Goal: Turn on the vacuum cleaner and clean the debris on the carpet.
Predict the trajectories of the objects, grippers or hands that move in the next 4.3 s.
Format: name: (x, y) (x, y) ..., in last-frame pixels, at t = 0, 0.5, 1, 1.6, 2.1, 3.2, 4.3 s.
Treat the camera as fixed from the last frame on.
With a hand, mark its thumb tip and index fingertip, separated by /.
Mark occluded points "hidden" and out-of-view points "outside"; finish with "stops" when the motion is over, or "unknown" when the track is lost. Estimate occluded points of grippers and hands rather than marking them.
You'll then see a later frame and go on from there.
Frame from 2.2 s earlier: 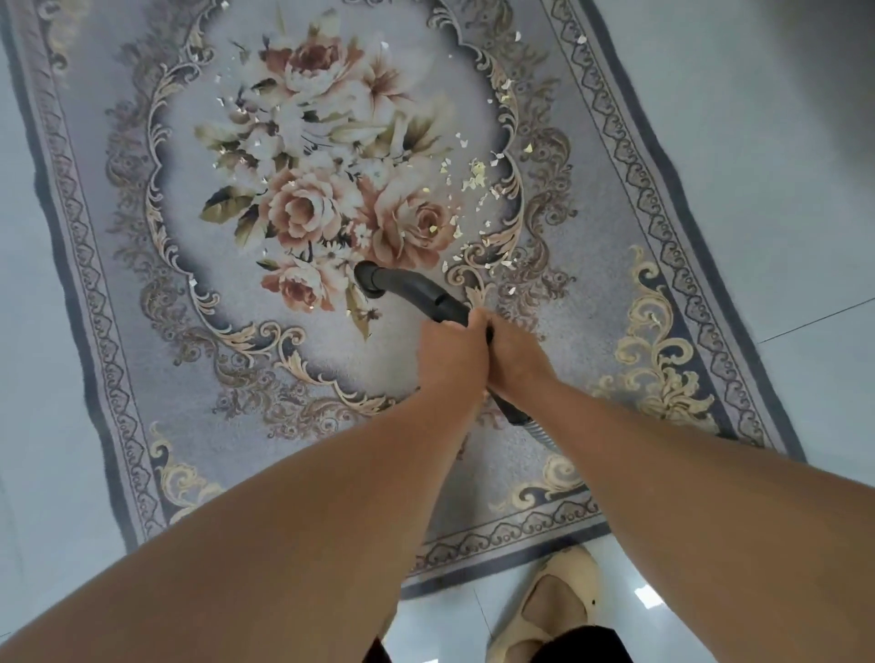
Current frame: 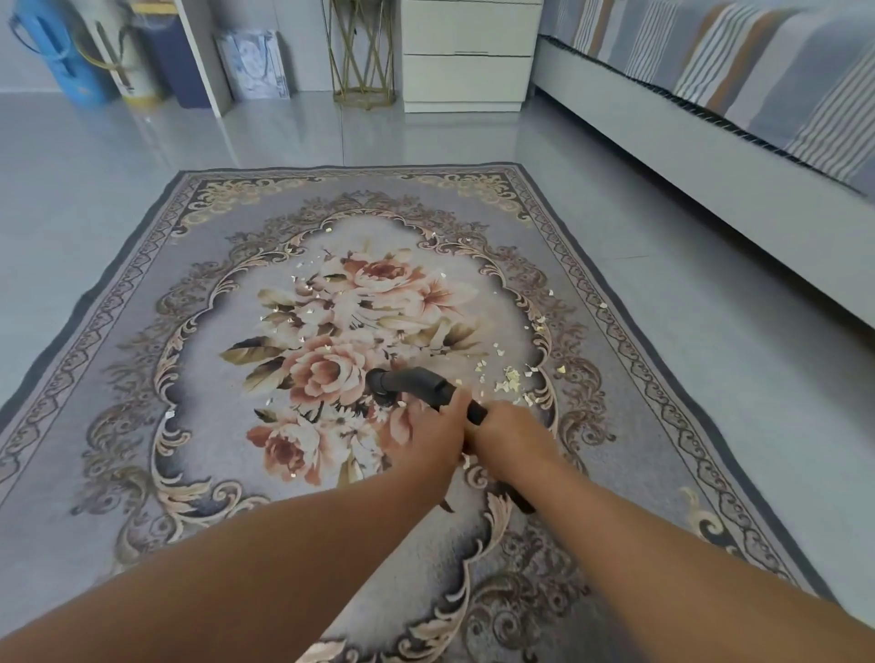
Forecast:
black vacuum hose handle with nozzle: (437, 392) (454, 398) (451, 428) (447, 403) (450, 424) (447, 453) (400, 505)
right hand: (454, 408)/(471, 439) (476, 412)/(472, 371) (454, 455)/(453, 392) (446, 420)/(452, 367) (458, 450)/(465, 395) (450, 476)/(455, 417) (405, 538)/(408, 459)

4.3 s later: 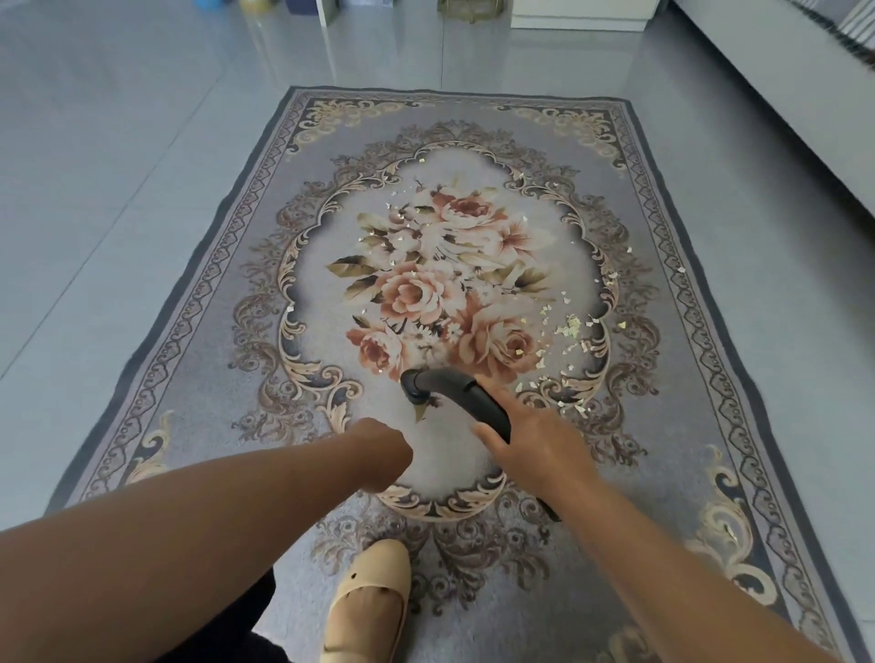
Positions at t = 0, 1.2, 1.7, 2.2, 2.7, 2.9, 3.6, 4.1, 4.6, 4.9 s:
black vacuum hose handle with nozzle: (473, 396) (403, 303) (383, 302) (313, 297) (441, 317) (426, 302) (337, 295) (506, 323) (586, 372) (641, 328)
left hand: (378, 454)/(380, 451) (353, 434)/(363, 392) (349, 431)/(361, 390) (339, 419)/(349, 398) (404, 415)/(405, 398) (404, 399)/(407, 383) (321, 420)/(324, 413) (429, 403)/(426, 392) (486, 399)/(487, 404) (515, 380)/(505, 368)
right hand: (474, 417)/(482, 367) (404, 317)/(411, 283) (384, 314)/(391, 278) (318, 308)/(320, 278) (443, 327)/(447, 293) (425, 312)/(427, 275) (336, 298)/(333, 275) (509, 327)/(505, 302) (592, 382)/(590, 348) (646, 339)/(653, 310)

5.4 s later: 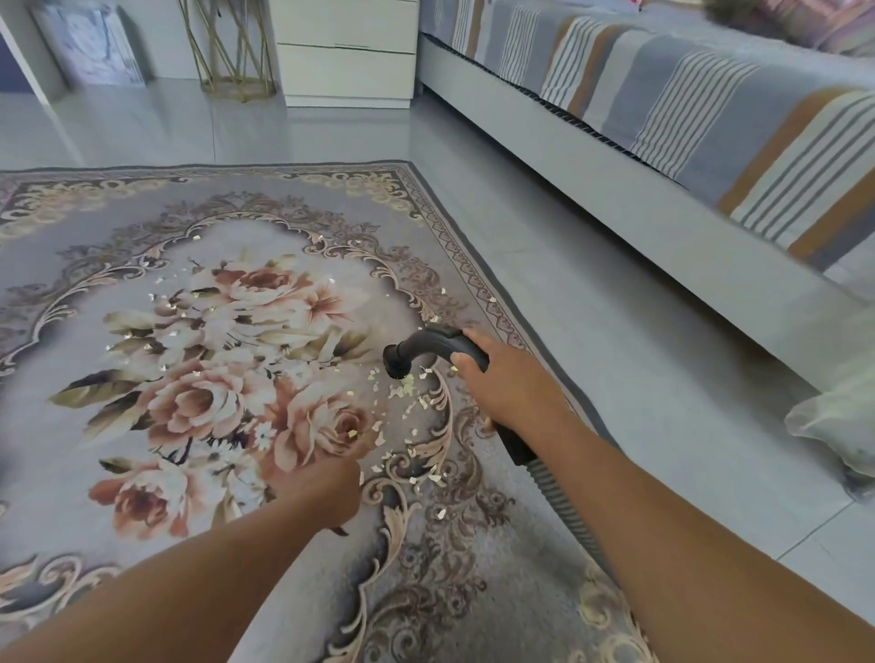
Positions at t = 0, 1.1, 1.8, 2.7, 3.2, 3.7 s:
black vacuum hose handle with nozzle: (461, 349) (420, 320) (395, 331) (391, 380) (386, 346) (438, 419)
left hand: (338, 482)/(347, 489) (312, 517)/(315, 512) (315, 535)/(326, 528) (309, 551)/(344, 528) (308, 558)/(344, 524) (309, 570)/(326, 535)
right hand: (457, 350)/(463, 325) (421, 321)/(431, 307) (392, 338)/(405, 315) (390, 388)/(400, 359) (382, 352)/(393, 328) (442, 426)/(445, 389)

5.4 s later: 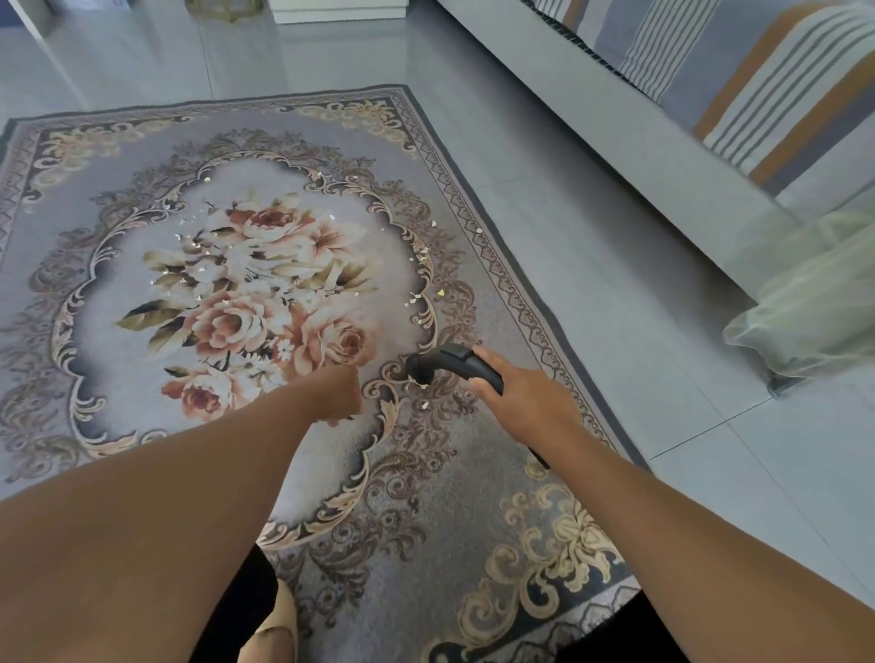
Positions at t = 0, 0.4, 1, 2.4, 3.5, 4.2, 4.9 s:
black vacuum hose handle with nozzle: (470, 366) (487, 404) (406, 343) (418, 326) (368, 326) (409, 356) (492, 386)
right hand: (474, 373)/(479, 339) (497, 412)/(494, 373) (409, 355)/(414, 316) (418, 336)/(425, 301) (365, 339)/(378, 317) (409, 369)/(422, 343) (494, 398)/(497, 363)

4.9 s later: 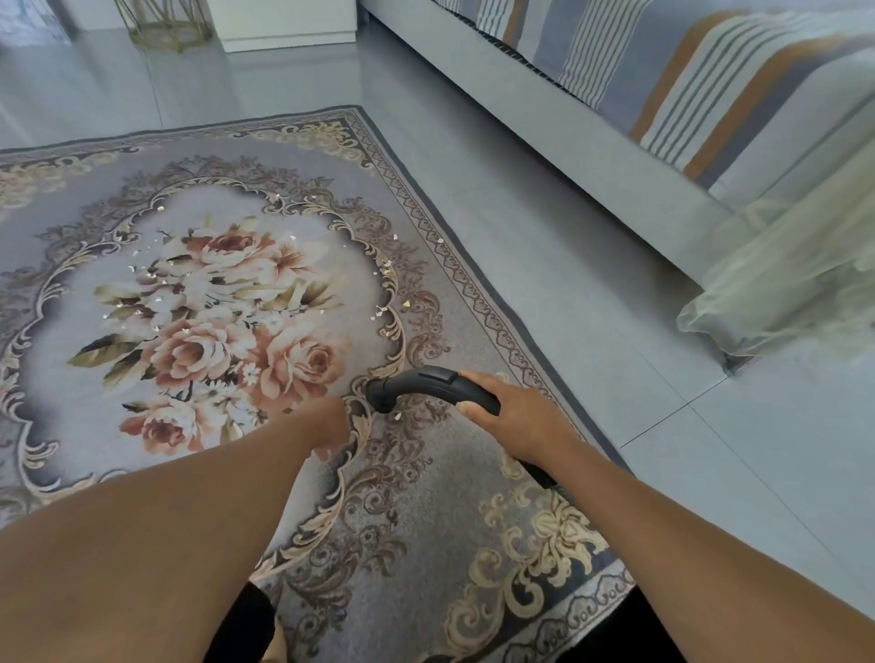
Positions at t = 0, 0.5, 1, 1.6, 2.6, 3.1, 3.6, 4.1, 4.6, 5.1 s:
black vacuum hose handle with nozzle: (457, 388) (471, 359) (429, 317) (400, 272) (446, 264) (404, 261) (386, 266) (388, 268) (413, 297) (426, 263)
left hand: (335, 433)/(335, 437) (365, 422)/(365, 427) unknown
right hand: (458, 400)/(460, 366) (475, 367)/(474, 337) (429, 323)/(440, 300) (401, 277)/(410, 261) (447, 270)/(452, 257) (406, 266)/(407, 250) (384, 268)/(392, 251) (387, 278)/(398, 261) (411, 306)/(417, 291) (424, 266)/(430, 248)

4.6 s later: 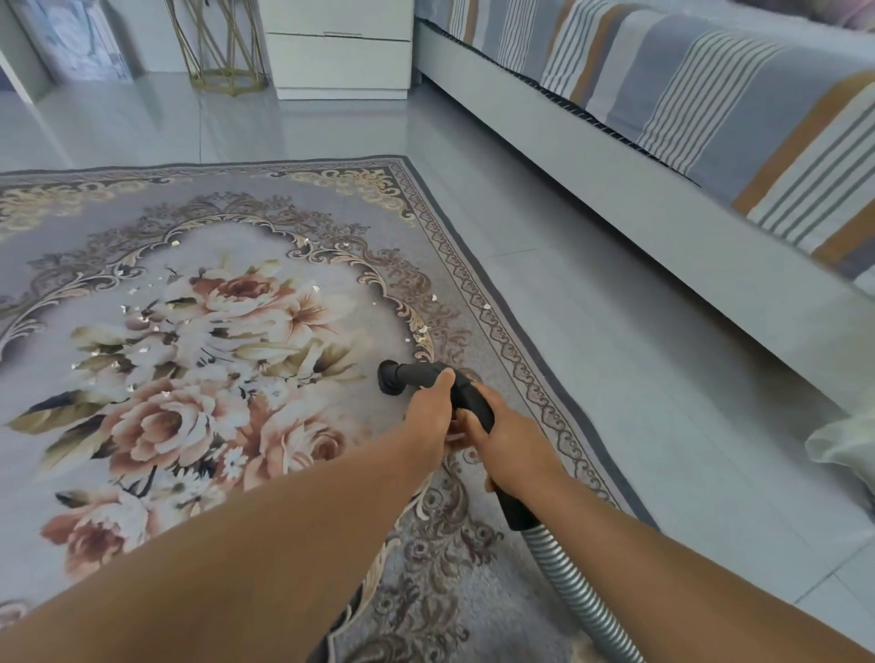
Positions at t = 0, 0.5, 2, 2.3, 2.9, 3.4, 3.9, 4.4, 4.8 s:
black vacuum hose handle with nozzle: (462, 391) (483, 346) (462, 254) (482, 270) (519, 298) (483, 285) (436, 289) (421, 289) (455, 287)
left hand: (451, 371)/(462, 394) (489, 329)/(489, 345) (467, 248)/(474, 261) (487, 264)/(491, 281) (520, 290)/(522, 308) (484, 279)/(491, 299) (434, 274)/(439, 294) (416, 274)/(426, 292) (456, 272)/(455, 287)
right hand: (460, 407)/(469, 383) (483, 352)/(490, 326) (458, 249)/(460, 244) (481, 265)/(480, 262) (522, 294)/(515, 284) (483, 280)/(481, 267) (431, 292)/(432, 262) (419, 296)/(412, 264) (450, 289)/(454, 262)

